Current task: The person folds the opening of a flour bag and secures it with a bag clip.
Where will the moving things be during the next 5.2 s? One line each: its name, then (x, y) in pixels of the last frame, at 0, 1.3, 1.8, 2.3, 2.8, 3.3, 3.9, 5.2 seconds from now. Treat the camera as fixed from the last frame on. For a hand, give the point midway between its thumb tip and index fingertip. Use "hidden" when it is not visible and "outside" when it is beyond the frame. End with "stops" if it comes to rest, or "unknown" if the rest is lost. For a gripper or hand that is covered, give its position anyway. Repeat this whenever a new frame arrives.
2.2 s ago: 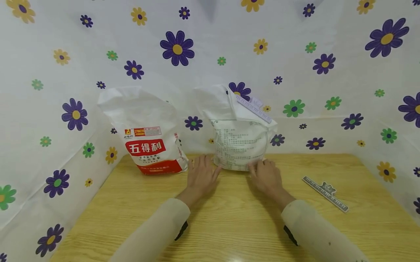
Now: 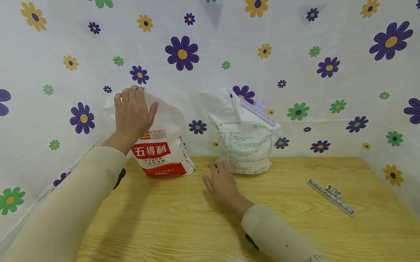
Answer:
white flour bag with red label: (152, 137) (150, 142) (153, 145) (153, 145) (156, 146) (159, 147) (164, 148) (182, 152)
left hand: (147, 98) (151, 99) (152, 102) (143, 101) (147, 99) (150, 99) (153, 102) (163, 103)
right hand: (201, 168) (191, 166) (192, 173) (193, 173) (196, 175) (199, 177) (202, 179) (215, 184)

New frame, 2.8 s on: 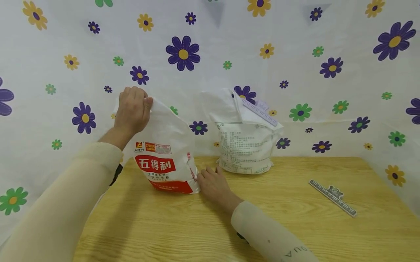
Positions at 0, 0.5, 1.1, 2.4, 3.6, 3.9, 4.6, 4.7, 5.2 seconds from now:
white flour bag with red label: (156, 147) (159, 148) (164, 149) (183, 153) (204, 155) (211, 155) (232, 155) (235, 155) (245, 156)
left hand: (147, 100) (150, 100) (153, 103) (164, 104) (175, 108) (180, 109) (200, 109) (203, 110) (216, 110)
right hand: (197, 176) (200, 179) (203, 181) (217, 186) (236, 186) (241, 186) (258, 185) (260, 186) (270, 187)

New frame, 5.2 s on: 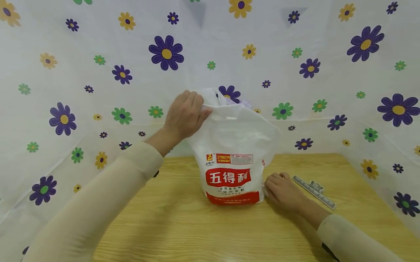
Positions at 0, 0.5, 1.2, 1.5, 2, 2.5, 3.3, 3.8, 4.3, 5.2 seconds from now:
left hand: (199, 110) (201, 110) (213, 116) (214, 116) (217, 120) (216, 126) (222, 127) stops
right hand: (255, 185) (262, 145) (251, 126) (250, 128) (248, 133) (242, 131) (235, 134) (240, 134) (276, 135) (302, 171)

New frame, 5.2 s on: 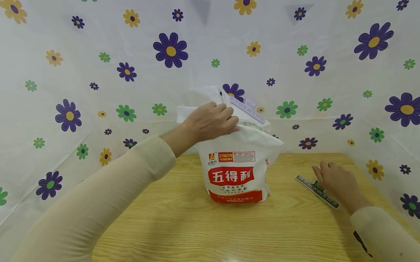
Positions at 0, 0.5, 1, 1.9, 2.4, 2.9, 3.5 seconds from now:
gray bag clip: (317, 191) (315, 191) (316, 178) (299, 139) (281, 142) (260, 138) (255, 134)
right hand: (306, 170) (303, 179) (303, 165) (285, 127) (265, 131) (247, 125) (240, 121)

